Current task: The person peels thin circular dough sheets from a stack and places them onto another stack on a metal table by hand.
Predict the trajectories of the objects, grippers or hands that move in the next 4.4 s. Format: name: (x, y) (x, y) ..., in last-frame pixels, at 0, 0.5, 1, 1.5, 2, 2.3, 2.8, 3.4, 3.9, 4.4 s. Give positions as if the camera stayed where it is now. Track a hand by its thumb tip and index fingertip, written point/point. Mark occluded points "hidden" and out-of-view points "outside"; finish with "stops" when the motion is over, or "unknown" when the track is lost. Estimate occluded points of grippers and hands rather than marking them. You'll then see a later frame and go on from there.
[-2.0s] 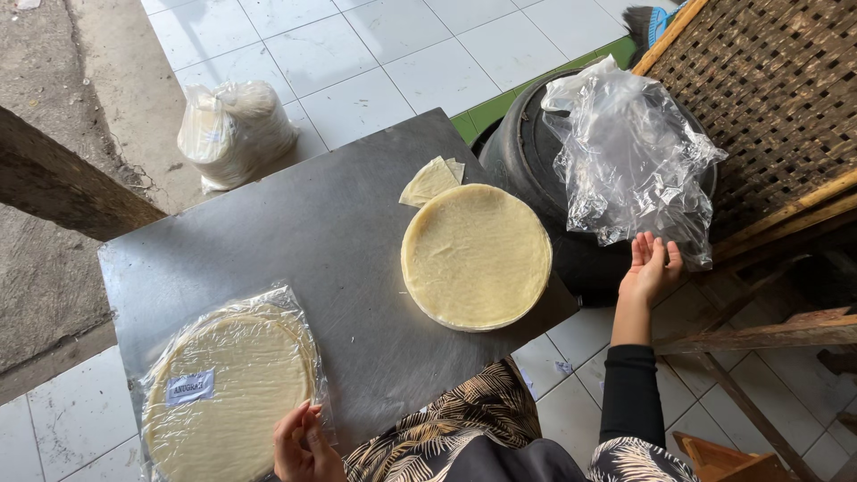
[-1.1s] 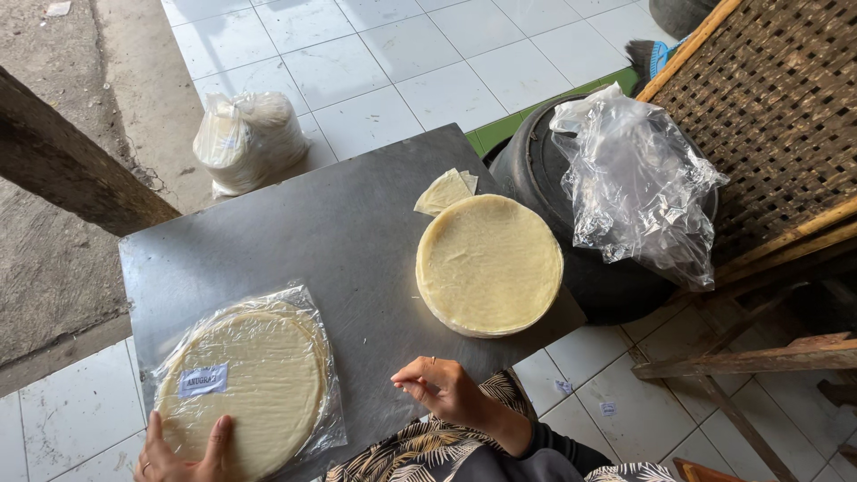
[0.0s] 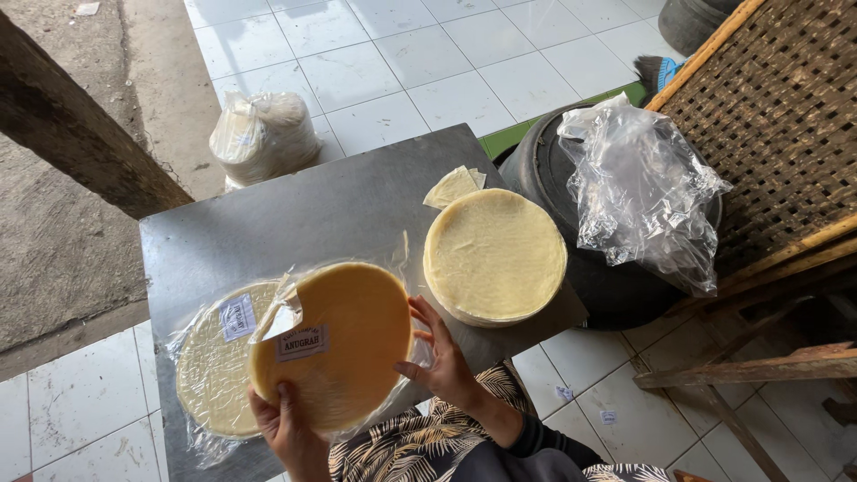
stack of round dough sheets: (332, 347) (316, 334) (348, 307) (358, 313) (358, 313) (358, 313) (358, 313) (372, 333) (374, 335) (375, 340)
clear plastic bag: (335, 343) (322, 328) (352, 311) (359, 327) (368, 321) (378, 322) (379, 326) (382, 334) (390, 339) (402, 345)
small printed paper label: (301, 344) (264, 340) (308, 311) (322, 320) (322, 320) (322, 320) (322, 320) (328, 334) (333, 345) (344, 357)
left hand: (282, 393)/(276, 382) (266, 388)/(263, 369) (343, 373)/(336, 353) (419, 476)/(426, 477) (438, 359)/(424, 352) (433, 353)/(421, 354) (471, 385)/(466, 380) (491, 408)/(491, 400) (326, 323)/(302, 318) (308, 326)/(312, 324)
right hand: (396, 367)/(421, 299) (417, 377)/(404, 357) (427, 342)/(434, 296) (448, 340)/(447, 338) (491, 340)/(491, 348) (502, 343)/(513, 335) (400, 354)/(397, 342) (357, 357)/(347, 339) (343, 354)/(332, 329) (362, 373)/(372, 330)

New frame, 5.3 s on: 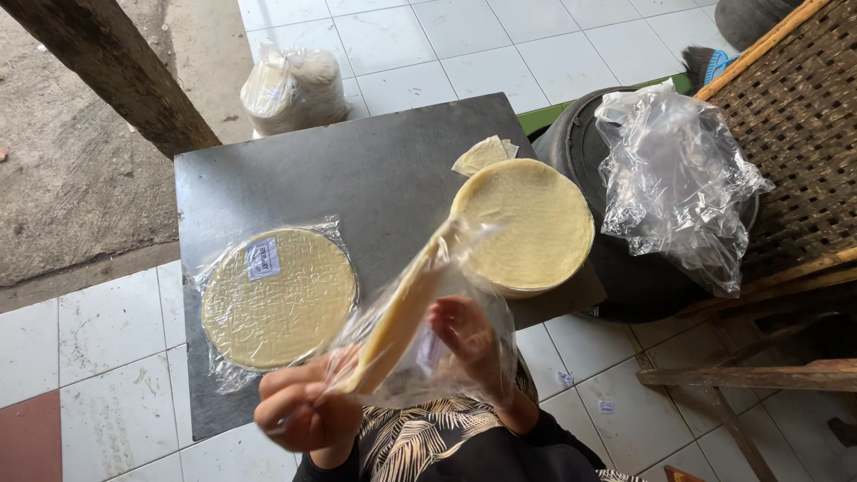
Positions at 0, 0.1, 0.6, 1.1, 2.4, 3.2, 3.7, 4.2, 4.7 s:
stack of round dough sheets: (402, 315) (408, 328) (405, 317) (464, 345) (447, 300) (438, 332) (437, 331) (499, 306) (615, 276)
clear plastic bag: (422, 328) (422, 342) (423, 337) (475, 365) (459, 316) (451, 336) (446, 339) (421, 316) (373, 316)
small printed paper label: (428, 351) (433, 359) (461, 363) hidden hidden hidden hidden hidden hidden
left hand: (328, 383)/(307, 386) (330, 391)/(301, 397) (306, 396)/(286, 398) (355, 399)/(329, 402) (338, 354)/(305, 319) (301, 349)/(316, 344) (275, 341)/(274, 328) (259, 316)/(275, 319) (223, 319)/(230, 323)
right hand: (438, 328)/(439, 308) (435, 335)/(437, 319) (430, 388)/(435, 326) (475, 405)/(457, 376) (509, 331)/(506, 315) (497, 347)/(506, 315) (486, 351)/(486, 350) (566, 319)/(574, 310) (681, 308)/(688, 307)

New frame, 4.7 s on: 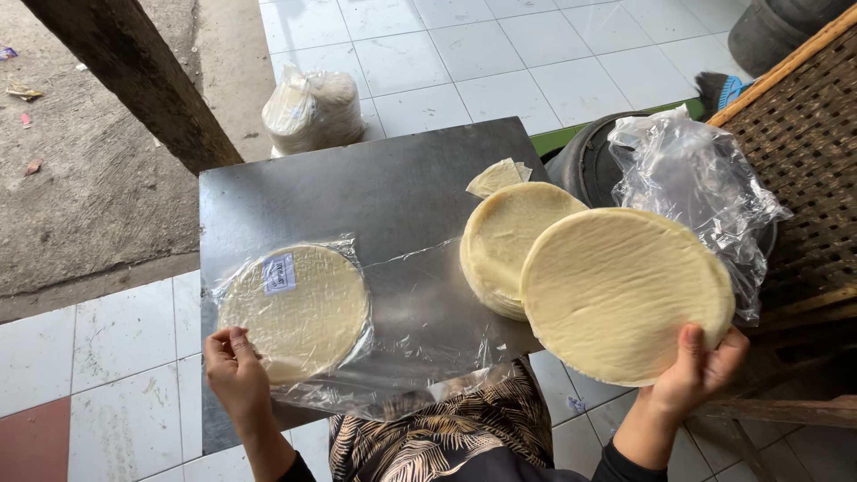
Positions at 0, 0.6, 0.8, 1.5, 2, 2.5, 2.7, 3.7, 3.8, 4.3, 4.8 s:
stack of round dough sheets: (625, 296) (693, 343) (596, 355) (441, 294) (421, 256) (382, 220) (360, 159) (457, 136) (459, 152) (464, 135) (433, 128)
left hand: (236, 326)/(243, 330) (463, 363)/(468, 331) (473, 381)/(509, 379) (388, 344)/(412, 306) (383, 307)/(413, 277) (372, 282)/(395, 250) (333, 254)/(364, 208) (393, 144)/(452, 128) (382, 138)/(439, 117) (376, 152)/(454, 127) (401, 173)/(464, 143)
right hand: (695, 330)/(702, 329) (752, 389)/(809, 364) (678, 343)/(712, 336) (477, 377)/(462, 373) (453, 333)/(455, 312) (393, 296)/(389, 238) (408, 253)/(417, 157) (489, 167)/(476, 151) (459, 223)/(446, 195) (467, 185)/(469, 171) (445, 174)/(448, 159)

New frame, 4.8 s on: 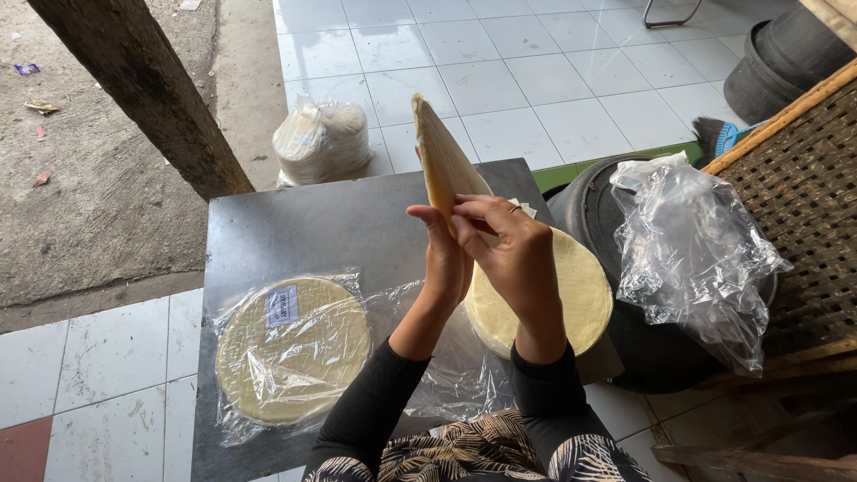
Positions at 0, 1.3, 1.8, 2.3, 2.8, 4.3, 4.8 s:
stack of round dough sheets: (446, 171) (430, 186) (393, 170) (434, 172) (431, 197) (434, 239) (420, 242)
thin round dough sheet: hidden (450, 183) (422, 173) (453, 181) (463, 188) (484, 190) (472, 184)
left hand: (412, 212)/(473, 184) (395, 208)/(428, 179) (408, 215)/(406, 163) (418, 222)/(428, 165) (446, 272)/(459, 239) (455, 314)/(490, 284) (458, 296)/(479, 250)
right hand: (457, 219)/(460, 204) (471, 171)/(465, 172) (422, 250)/(421, 154) (456, 218)/(440, 185) (466, 267)/(475, 232) (493, 277)/(483, 211) (473, 286)/(462, 217)

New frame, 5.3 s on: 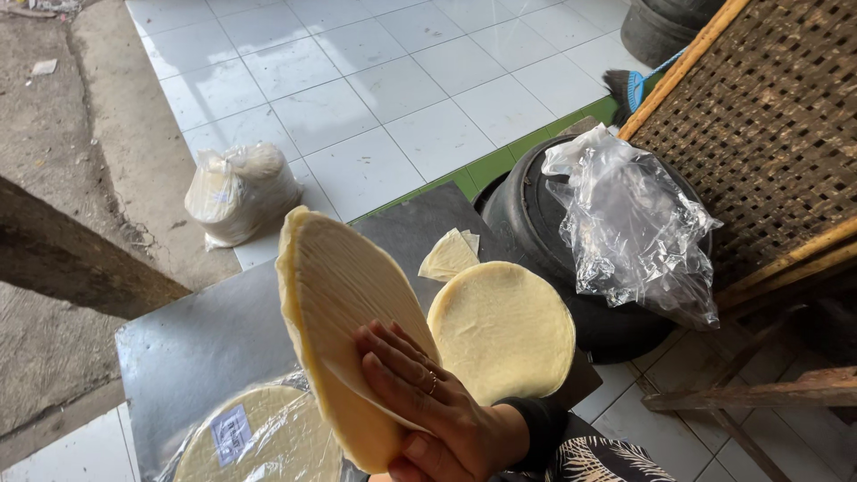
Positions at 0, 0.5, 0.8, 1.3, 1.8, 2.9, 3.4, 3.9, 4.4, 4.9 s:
stack of round dough sheets: (359, 337) (369, 328) (365, 337) (278, 371) (265, 394) (372, 404) (511, 375) (487, 374) (482, 362) (482, 361)
thin round dough sheet: (375, 321) (423, 335) (455, 316) (611, 298) (506, 324) (498, 340) (528, 389) stops
left hand: (382, 433)/(374, 341) (359, 441)/(387, 358) (289, 401)/(340, 339) (178, 408)/(198, 365) (148, 439)/(178, 378) (260, 418)/(293, 385) (435, 374)/(493, 345) (449, 403)/(457, 331) (463, 402)/(465, 332) (465, 413)/(458, 338)
right hand: (410, 442)/(377, 357) (489, 357)/(432, 340) (532, 286)/(479, 270) (711, 258)/(666, 232) (570, 267)/(537, 270) (539, 293)/(541, 262) (496, 465)/(499, 432) (493, 442)/(499, 429) (492, 437)/(498, 426) (509, 421)/(500, 411)

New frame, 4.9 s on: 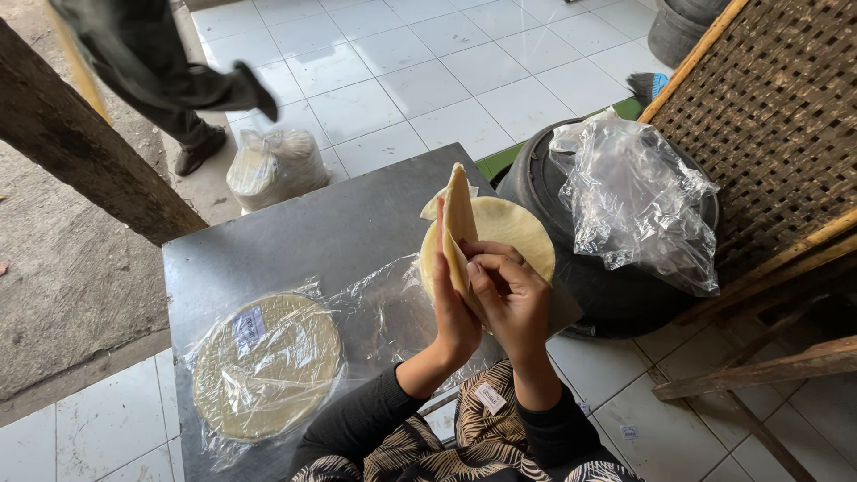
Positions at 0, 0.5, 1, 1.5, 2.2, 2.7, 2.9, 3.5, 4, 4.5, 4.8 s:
stack of round dough sheets: (458, 225) (450, 224) (497, 220) (435, 235) (268, 224) (297, 215) (302, 214) (318, 218) (335, 220) (357, 222) (350, 225)
thin round dough sheet: hidden (465, 229) (519, 239) (522, 247) (603, 207) (486, 260) stops
left hand: (441, 258)/(441, 214) (463, 256)/(473, 232) (510, 265)/(499, 211) (368, 218)/(393, 209) (181, 241)/(192, 217) (216, 227)/(233, 200) (221, 226)/(239, 198) (238, 227)/(253, 205) (261, 224)/(279, 202) (282, 215)/(309, 196) (279, 218)/(309, 195)
right hand: (475, 264)/(471, 262) (482, 269)/(474, 260) (528, 271)/(509, 246) (590, 232)/(565, 214) (649, 187)/(619, 168) (540, 222)/(514, 225) (536, 218)/(515, 216) (520, 227)/(514, 202) (471, 271)/(479, 232) (484, 209)/(491, 183) (480, 229)/(493, 192)

